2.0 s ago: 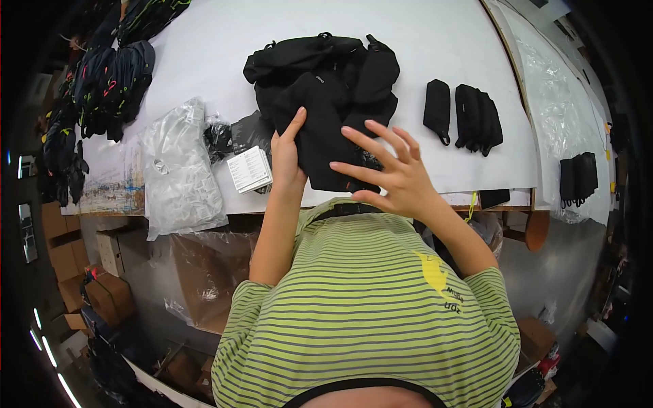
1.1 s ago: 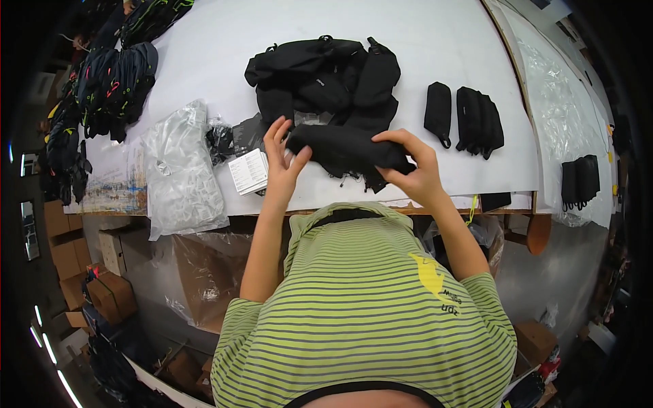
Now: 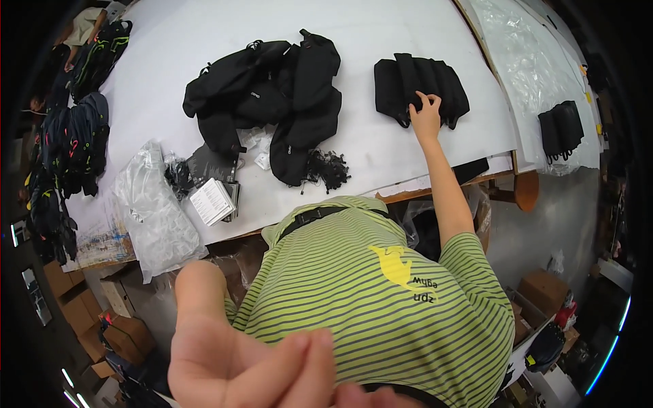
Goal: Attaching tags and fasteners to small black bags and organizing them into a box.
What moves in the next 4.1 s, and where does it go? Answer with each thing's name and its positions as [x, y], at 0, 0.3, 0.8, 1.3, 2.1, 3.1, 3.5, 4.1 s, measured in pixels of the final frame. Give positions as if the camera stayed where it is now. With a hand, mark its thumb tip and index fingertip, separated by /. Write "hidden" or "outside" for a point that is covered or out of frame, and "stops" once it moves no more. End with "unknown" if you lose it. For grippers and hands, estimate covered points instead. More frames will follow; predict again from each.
black zip pouch: [217, 131] [217, 131] [217, 131] [217, 131] [217, 131] [217, 131] [217, 131] [241, 145]
black and white paper tag: [210, 202] [210, 202] [212, 194] [208, 191] [286, 173] [296, 203] [299, 157] [309, 170]
thin black string fastener: hidden hidden [364, 155] [392, 152] [308, 164] [295, 174] [301, 159] [292, 171]
left hand: [379, 392]/[379, 377] [154, 225]/[111, 220] [210, 200]/[196, 203] [204, 197]/[189, 198] [293, 180]/[282, 169] [289, 178]/[291, 178] [262, 145]/[262, 148] [275, 170]/[273, 172]
right hand: [412, 105]/[419, 93] [358, 150]/[362, 144] [379, 156]/[381, 155] [370, 160]/[371, 155] [305, 170]/[309, 166] [299, 176]/[303, 174] [301, 154]/[303, 156] [300, 169]/[301, 167]

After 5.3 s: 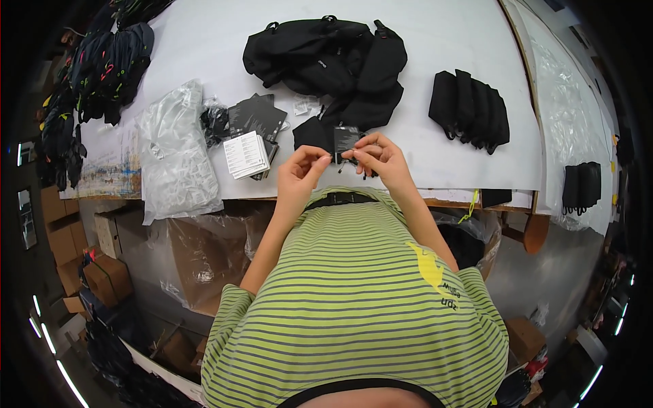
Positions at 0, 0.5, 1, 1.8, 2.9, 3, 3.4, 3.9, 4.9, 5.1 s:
black zip pouch: [312, 138] [312, 139] [312, 136] [337, 166] [321, 174] [319, 170] [349, 192] [356, 169] [357, 161] [357, 160]
black and white paper tag: [347, 140] [344, 135] [342, 132] [368, 114] [389, 142] [412, 128] [411, 111] [364, 110] hidden hidden
thin black string fastener: [338, 155] [345, 158] [345, 155] [392, 137] hidden hidden [398, 152] hidden hidden hidden
left hand: [325, 159]/[325, 158] [341, 161]/[338, 164] [339, 155]/[334, 149] [321, 175]/[316, 166] [300, 189]/[306, 178] [299, 185]/[299, 179] [330, 203]/[323, 196] [331, 181]/[326, 170] [311, 114]/[304, 114] [301, 106]/[296, 106]
right hand: [358, 151]/[359, 150] [350, 148]/[352, 157] [348, 150]/[351, 158] [399, 123]/[397, 133] [385, 148]/[382, 142] [403, 136]/[401, 131] [421, 107]/[405, 113] [374, 118]/[377, 130] [380, 186]/[386, 179] [377, 180]/[381, 173]

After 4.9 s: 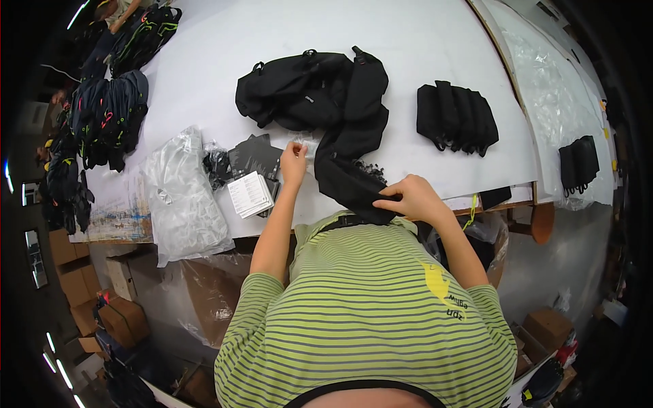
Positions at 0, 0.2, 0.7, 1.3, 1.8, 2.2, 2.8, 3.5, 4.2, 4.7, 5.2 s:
black zip pouch: [353, 188] [352, 186] [319, 163] [315, 173] [346, 195] [333, 186] [307, 181] [318, 184] [329, 195] [299, 181] [297, 177]
small white desiccant packet: [300, 149] [298, 136] hidden hidden hidden hidden hidden hidden hidden hidden hidden
left hand: [308, 147]/[301, 148] [297, 141]/[291, 141] [305, 169]/[301, 154] [300, 168]/[303, 156] [345, 187]/[345, 181] [330, 178]/[337, 175] [292, 163]/[307, 162] [313, 168]/[326, 165] [322, 178]/[333, 166] [289, 166]/[302, 157] [291, 161]/[302, 155]
right hand: [379, 207]/[384, 200] [376, 202]/[378, 195] [354, 190]/[354, 178] [376, 178]/[368, 195] [374, 148]/[375, 140] [358, 173]/[363, 167] [340, 232]/[343, 224] [338, 193]/[340, 185] [354, 160]/[360, 152] [325, 239]/[327, 230] [328, 236]/[330, 226]

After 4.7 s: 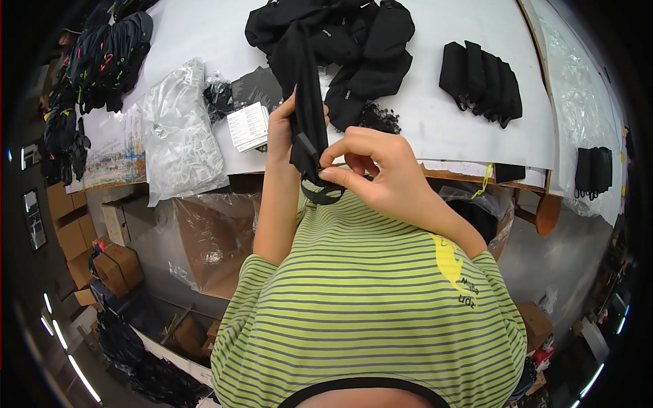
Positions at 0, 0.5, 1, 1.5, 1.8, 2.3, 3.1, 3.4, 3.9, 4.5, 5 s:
black zip pouch: [305, 107] [302, 104] [291, 78] [304, 76] [304, 68] [348, 90] [307, 72] [313, 73] [349, 110] [389, 148] [499, 63]
left hand: [296, 93]/[311, 86] [299, 89]/[311, 84] [267, 67]/[273, 58] [272, 63]/[284, 53] [274, 62]/[284, 54] [318, 73]/[327, 64] [268, 69]/[288, 57] [277, 78]/[298, 66] [314, 125]/[303, 80] [334, 139]/[347, 131] [244, 130]/[223, 124]
right hand: [330, 174]/[333, 163] [333, 171]/[337, 159] [346, 213]/[355, 191] [349, 164]/[332, 137] [338, 182]/[348, 176] [343, 97]/[342, 55] [334, 153]/[331, 136] [348, 145]/[322, 125] [402, 107]/[391, 83] [418, 149]/[408, 135] [488, 85]/[503, 68]

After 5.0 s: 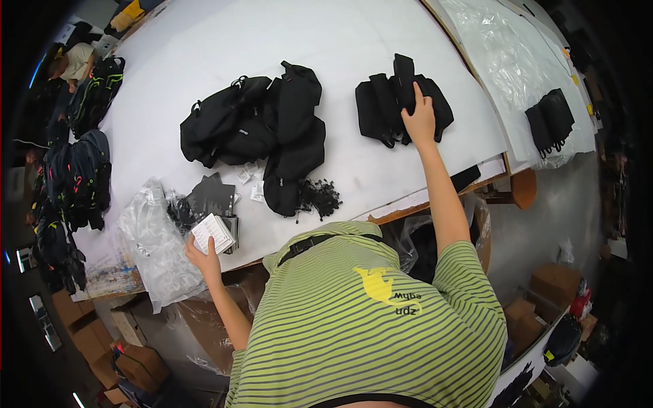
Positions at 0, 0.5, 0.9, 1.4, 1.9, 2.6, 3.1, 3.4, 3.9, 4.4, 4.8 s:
black zip pouch: [405, 84] [393, 101] stops
black zip pouch: hidden hidden hidden hidden hidden [215, 121] [215, 121] [215, 121] [215, 121] [213, 117] [212, 141]
black and white paper tag: [211, 234] [212, 235] [211, 235] [210, 233] [211, 232] [263, 225] [265, 228] [266, 225] [270, 235] [280, 170] [279, 198]
thin black string fastener: hidden hidden hidden hidden [369, 170] [320, 184] [284, 209] [281, 213] [274, 212] [291, 180] [287, 188]
left hand: [209, 236]/[191, 234] [213, 241]/[194, 246] [210, 233]/[191, 240] [210, 232]/[189, 234] [204, 232]/[190, 234] [279, 223]/[265, 210] [275, 220]/[269, 217] [270, 226]/[271, 220] [270, 214]/[270, 213] [237, 115]/[231, 107] [232, 171]/[233, 163]
right hand: [406, 107]/[415, 83] [402, 123]/[397, 98] [381, 136]/[383, 120] [333, 185]/[335, 180] [391, 167]/[393, 165] [321, 182]/[326, 185] [285, 212]/[287, 209] [283, 216]/[285, 209] [277, 212]/[279, 213] [288, 183]/[290, 185] [288, 190]/[289, 191]

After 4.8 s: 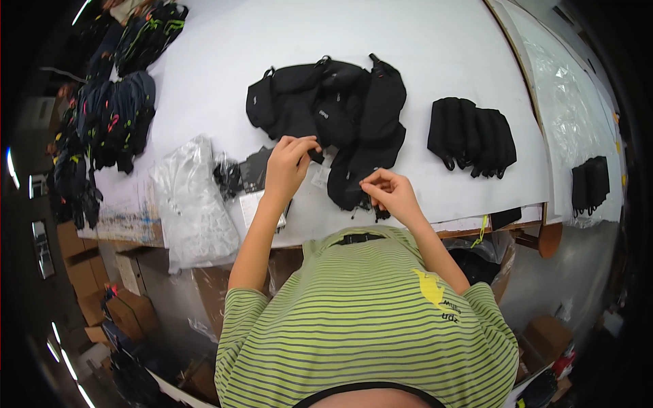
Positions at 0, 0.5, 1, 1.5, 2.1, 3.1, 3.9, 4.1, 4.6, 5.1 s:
black zip pouch: [295, 114] [318, 238] [321, 238] [328, 219] [358, 230] [380, 232] [386, 233] [385, 239] [400, 231] [399, 224]
black and white paper tag: [355, 194] [343, 247] [357, 250] [333, 231] [379, 202] [367, 213] [388, 221] [378, 217] [396, 180] [417, 170]
thin black string fastener: [362, 185] [328, 229] [327, 235] [345, 223] [372, 220] [383, 220] [425, 231] [420, 224] hidden hidden
left hand: [309, 152]/[312, 144] [314, 230]/[306, 227] [320, 241]/[324, 231] [318, 225]/[315, 221] [365, 223]/[363, 225] [361, 229]/[371, 220] [373, 234]/[374, 213] [373, 220]/[375, 205] [386, 233]/[390, 218] [383, 227]/[375, 219]
right hand: [363, 187]/[364, 189] [335, 239]/[336, 234] [338, 239]/[336, 237] [360, 221]/[362, 214] [380, 216]/[378, 210] [386, 210]/[386, 202] [438, 213]/[431, 207] [433, 204]/[429, 194] [453, 170]/[457, 158] [478, 171]/[479, 161]

